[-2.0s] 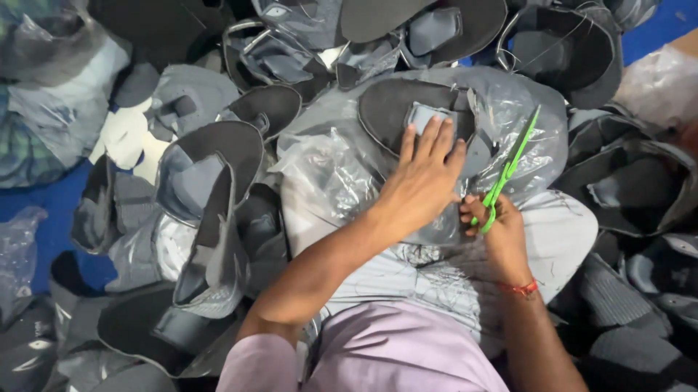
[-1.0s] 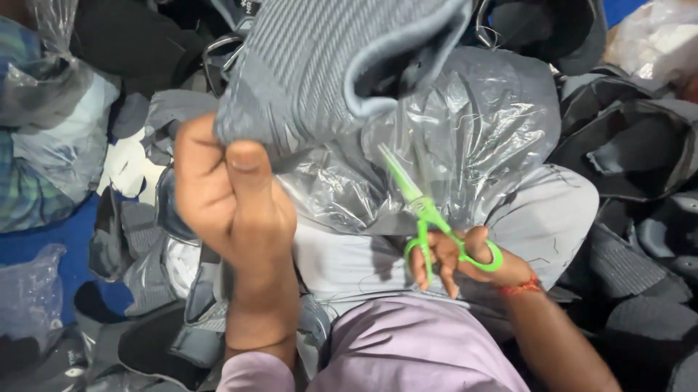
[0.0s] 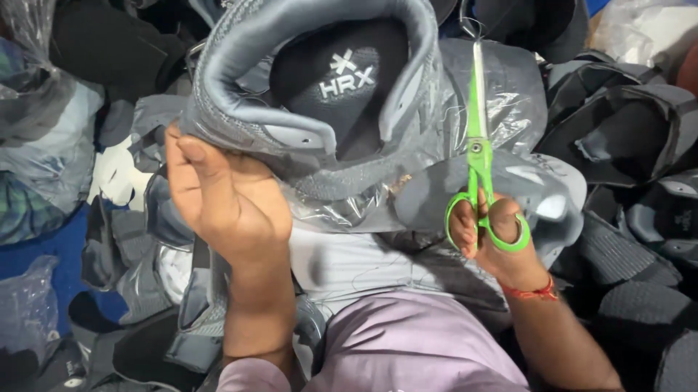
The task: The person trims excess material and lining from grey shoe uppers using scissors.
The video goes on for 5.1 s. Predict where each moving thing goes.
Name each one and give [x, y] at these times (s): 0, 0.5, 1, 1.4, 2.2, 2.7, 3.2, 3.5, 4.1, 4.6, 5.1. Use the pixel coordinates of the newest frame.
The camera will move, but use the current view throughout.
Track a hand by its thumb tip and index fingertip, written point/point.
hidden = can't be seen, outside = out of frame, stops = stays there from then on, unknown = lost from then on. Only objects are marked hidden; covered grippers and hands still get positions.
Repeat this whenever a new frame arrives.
green-handled scissors: [479, 152] [432, 238] [421, 241] [428, 196] [521, 134] [435, 192] [438, 190] [437, 191] [428, 204] [426, 208] [514, 135]
grey shoe upper: [322, 93] [283, 105] [266, 109] [241, 97] [405, 149] [310, 124] [323, 130] [325, 129] [320, 131] [332, 135] [386, 136]
left hand: [184, 144]/[215, 121] [144, 150]/[165, 120] [122, 149]/[145, 116] [100, 149]/[124, 111] [409, 227]/[402, 169] [324, 174]/[313, 151] [353, 185]/[344, 166] [351, 185]/[338, 162] [341, 174]/[321, 149] [353, 180]/[342, 159] [353, 192]/[331, 153]
right hand: [533, 203]/[474, 225] [527, 267]/[411, 301] [517, 262]/[425, 309] [477, 233]/[431, 272] [457, 196]/[453, 167] [428, 236]/[466, 225] [427, 235]/[468, 229] [426, 232]/[472, 231] [421, 247]/[463, 225] [417, 247]/[463, 238] [491, 216]/[486, 199]

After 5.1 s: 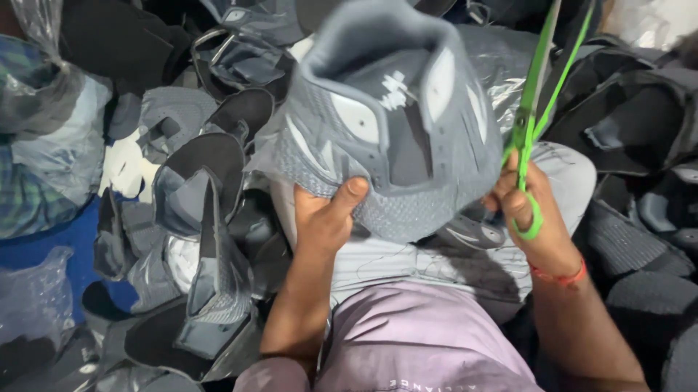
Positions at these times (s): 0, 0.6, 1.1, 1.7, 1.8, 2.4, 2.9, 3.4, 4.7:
green-handled scissors: [523, 125] [650, 95] [515, 153] [448, 177] [448, 176] [451, 175] [451, 175] [448, 183] [523, 134]
grey shoe upper: [390, 125] [471, 99] [357, 109] [339, 104] [339, 105] [353, 106] [355, 107] [349, 109] [352, 114]
left hand: [357, 182]/[335, 143] [412, 180]/[359, 124] [334, 158]/[333, 130] [328, 159]/[328, 137] [328, 160]/[328, 137] [334, 159]/[337, 139] [325, 153]/[329, 132] [344, 159]/[335, 135] [322, 147]/[315, 122]
right hand: [498, 208]/[494, 191] [505, 165]/[509, 98] [456, 207]/[461, 195] [438, 227]/[477, 208] [437, 224]/[479, 208] [436, 216]/[481, 206] [440, 208]/[490, 203] [438, 214]/[482, 209] [483, 176]/[511, 189]

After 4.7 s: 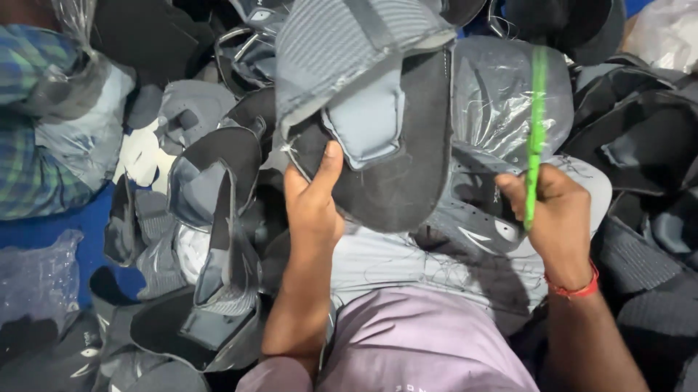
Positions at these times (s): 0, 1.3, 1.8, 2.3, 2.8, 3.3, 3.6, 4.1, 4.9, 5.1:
green-handled scissors: [537, 142] [450, 206] [432, 207] [563, 139] [583, 155] [563, 134] [542, 142] [601, 168] [407, 192] [414, 187]
grey shoe upper: [369, 111] [400, 96] [426, 104] [471, 116] [475, 125] [479, 128] [442, 156] [460, 134] [395, 166] [396, 161]
left hand: [336, 143]/[330, 117] [348, 138]/[354, 117] [351, 146]/[358, 127] [386, 166]/[397, 150] [417, 201]/[427, 179] [425, 208]/[449, 203] [422, 199]/[444, 187] [378, 155]/[359, 122] [335, 122]/[327, 122] [321, 122]/[318, 124]
right hand: [493, 182]/[521, 196] [458, 250]/[459, 237] [445, 270]/[447, 260] [494, 203]/[484, 173] [487, 188]/[498, 153] [488, 186]/[480, 172] [517, 187]/[474, 163] [494, 200]/[508, 164] [413, 241]/[432, 233] [423, 240]/[428, 239]

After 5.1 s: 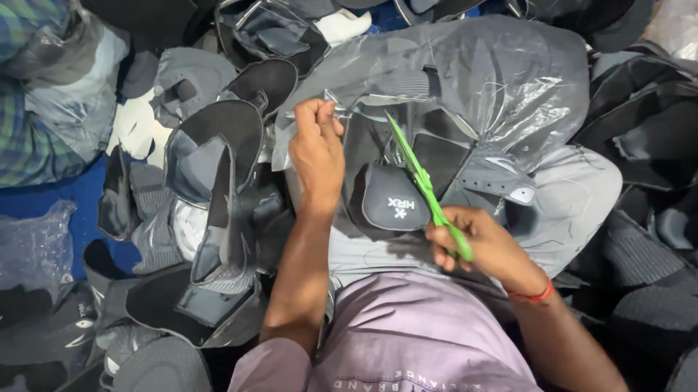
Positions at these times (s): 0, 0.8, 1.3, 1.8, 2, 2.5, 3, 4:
green-handled scissors: [423, 181] [418, 192] [413, 191] [403, 194] [399, 194] [427, 182] [582, 157] [641, 171]
grey shoe upper: [406, 152] [409, 150] [419, 143] [435, 134] [437, 135] [429, 145] [436, 151] [468, 154]
left hand: [331, 107]/[327, 110] [292, 115]/[281, 103] [359, 114]/[349, 123] [351, 119]/[348, 128] [355, 121]/[352, 130] [376, 119]/[354, 110] [366, 127]/[372, 122] [401, 152]/[407, 131]
right hand: [429, 235]/[434, 234] [469, 210]/[431, 249] [469, 219]/[424, 254] [439, 236]/[416, 261] [430, 237]/[413, 258] [433, 231]/[431, 244] [501, 187]/[525, 178] [532, 171]/[566, 169]

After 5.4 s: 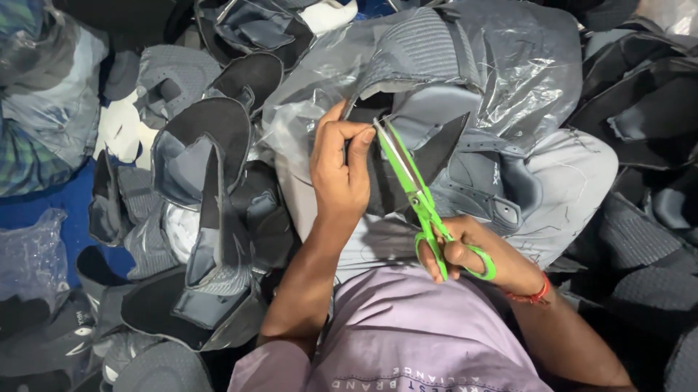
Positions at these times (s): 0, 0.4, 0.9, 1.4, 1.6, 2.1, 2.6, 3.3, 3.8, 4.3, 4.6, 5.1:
green-handled scissors: [421, 200] [434, 185] [405, 199] [408, 202] [451, 182] [507, 139] [541, 124] [553, 118] [583, 120] [541, 136] [554, 129] [475, 145]
grey shoe upper: [412, 109] [406, 117] [386, 127] [378, 115] [366, 106] [404, 122] [396, 114] [342, 76] hidden hidden hidden hidden
grey shoe upper: [485, 183] [485, 183] [485, 183] [485, 183] [485, 183] [485, 183] [485, 183] [485, 183] [485, 183] [450, 172] [457, 169] [447, 187]
left hand: [367, 129]/[362, 130] [355, 125]/[352, 128] [249, 105]/[259, 101] [330, 117]/[332, 110] [310, 113]/[312, 101] [327, 125]/[334, 110] [354, 146]/[354, 127] [318, 115]/[314, 92] [529, 261]/[575, 221] [418, 156]/[405, 120] [417, 168]/[401, 128] [439, 169]/[427, 158]
right hand: [451, 250]/[436, 268] [435, 237]/[442, 259] [408, 243]/[432, 253] [409, 257]/[441, 255] [423, 239]/[439, 241] [445, 204]/[455, 201] [469, 177]/[475, 173] [489, 164]/[490, 160] [493, 165]/[497, 161] [484, 170]/[488, 168] [484, 173]/[487, 172] [450, 200]/[453, 197]

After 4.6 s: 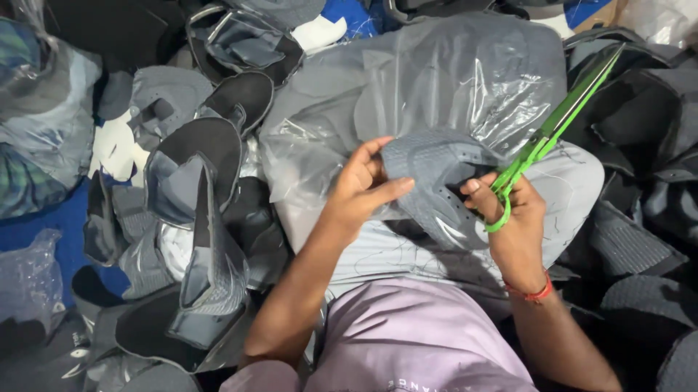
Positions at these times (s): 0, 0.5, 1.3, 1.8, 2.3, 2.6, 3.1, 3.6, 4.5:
green-handled scissors: [539, 144] [463, 160] [514, 144] [521, 223] [577, 157] [580, 161] [658, 155] [555, 160] [427, 203]
grey shoe upper: [445, 185] [436, 202] [292, 114] [524, 142] [400, 138] [436, 180] [373, 144] [412, 184] [291, 119]
left hand: [406, 183]/[390, 144] [427, 185]/[416, 173] [318, 187]/[309, 163] [409, 226]/[410, 172] [397, 206]/[396, 184] [422, 231]/[426, 203] [353, 177]/[350, 145] [391, 190]/[389, 157] [285, 163]/[258, 134]
right hand: [472, 187]/[475, 186] [439, 214]/[443, 211] [456, 205]/[459, 193] [492, 204]/[504, 175] [474, 182]/[502, 178] [462, 191]/[494, 182] [555, 161]/[586, 165] [463, 189]/[488, 180] [425, 258]/[466, 227]

